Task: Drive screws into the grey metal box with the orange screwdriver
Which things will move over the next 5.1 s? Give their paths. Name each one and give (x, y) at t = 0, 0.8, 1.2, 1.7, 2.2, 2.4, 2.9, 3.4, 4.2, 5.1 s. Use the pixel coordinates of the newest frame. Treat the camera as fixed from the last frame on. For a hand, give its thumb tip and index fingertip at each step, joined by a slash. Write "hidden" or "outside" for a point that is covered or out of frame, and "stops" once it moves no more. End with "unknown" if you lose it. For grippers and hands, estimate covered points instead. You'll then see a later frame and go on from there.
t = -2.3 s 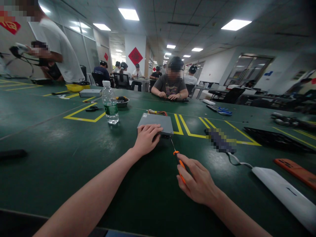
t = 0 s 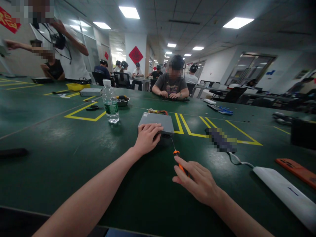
orange and black screwdriver: (178, 159) (173, 161) (174, 162) (173, 161) (174, 160) (174, 160) (176, 160) (167, 157) (162, 158) (161, 158)
right hand: (177, 178)/(175, 172) (175, 183)/(169, 171) (174, 186)/(169, 171) (174, 186)/(169, 170) (173, 181)/(170, 172) (176, 178)/(171, 171) (176, 171)/(174, 169) (167, 166)/(165, 165) (157, 178)/(159, 169) (159, 181)/(153, 168)

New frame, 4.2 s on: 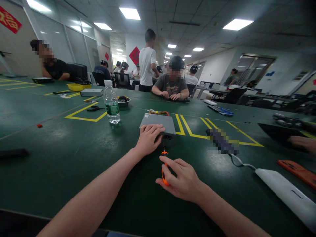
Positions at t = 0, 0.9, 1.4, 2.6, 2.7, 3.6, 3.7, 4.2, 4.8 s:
right hand: (159, 180)/(162, 171) (162, 184)/(155, 170) (159, 184)/(154, 170) (166, 175)/(161, 169) (167, 175)/(161, 170) (164, 163)/(165, 162) (161, 161)/(164, 162) (164, 156)/(162, 159) (163, 153)/(163, 159)

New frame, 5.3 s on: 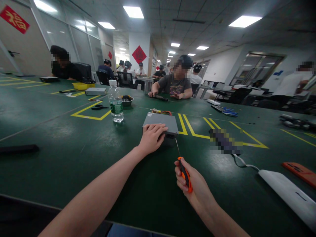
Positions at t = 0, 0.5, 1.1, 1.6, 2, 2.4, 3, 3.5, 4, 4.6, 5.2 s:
orange and black screwdriver: (182, 165) (182, 162) (181, 161) (179, 162) (177, 162) (178, 160) stops
right hand: (180, 158)/(176, 164) (181, 161)/(182, 159) (172, 170)/(174, 173) (174, 192)/(172, 174) (177, 187)/(174, 172) (179, 187)/(170, 174) (181, 183)/(173, 169) (180, 183)/(174, 167) (180, 183)/(179, 168) (178, 186)/(177, 170) (176, 183)/(173, 166)

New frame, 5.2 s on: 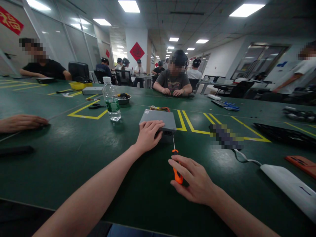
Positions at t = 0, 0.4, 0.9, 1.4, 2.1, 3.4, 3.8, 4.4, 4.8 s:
orange and black screwdriver: (176, 157) (176, 157) (176, 157) (181, 157) (180, 157) (169, 154) (165, 155) (166, 156) (163, 155)
right hand: (173, 181)/(170, 163) (176, 182)/(171, 166) (172, 186)/(171, 167) (178, 166)/(177, 162) (177, 176)/(176, 168) (163, 176)/(165, 166) (163, 181)/(161, 166) (161, 182)/(163, 169) (163, 180)/(158, 170)

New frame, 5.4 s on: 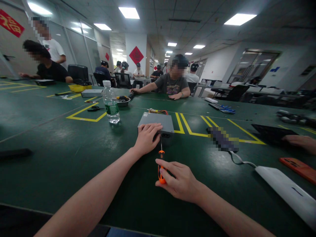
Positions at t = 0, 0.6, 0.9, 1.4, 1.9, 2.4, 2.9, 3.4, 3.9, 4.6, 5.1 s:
right hand: (158, 184)/(160, 174) (158, 185)/(160, 175) (159, 184)/(157, 173) (159, 184)/(157, 173) (159, 183)/(156, 174) (160, 184)/(160, 171) (159, 185)/(159, 171) (159, 186)/(155, 168) (158, 184)/(155, 169) stops

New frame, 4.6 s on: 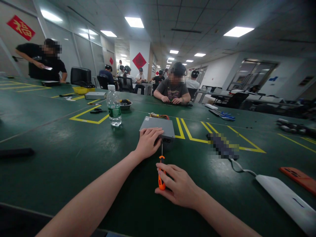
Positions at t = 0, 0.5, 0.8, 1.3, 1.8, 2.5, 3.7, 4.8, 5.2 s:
orange and black screwdriver: (162, 163) (163, 163) (163, 163) (175, 170) (175, 164) stops
right hand: (158, 192)/(157, 175) (159, 190)/(158, 174) (161, 191)/(155, 173) (175, 196)/(169, 184) (174, 188)/(169, 177) (177, 185)/(172, 176) (174, 192)/(169, 173) (177, 189)/(171, 173) (178, 190)/(174, 171)

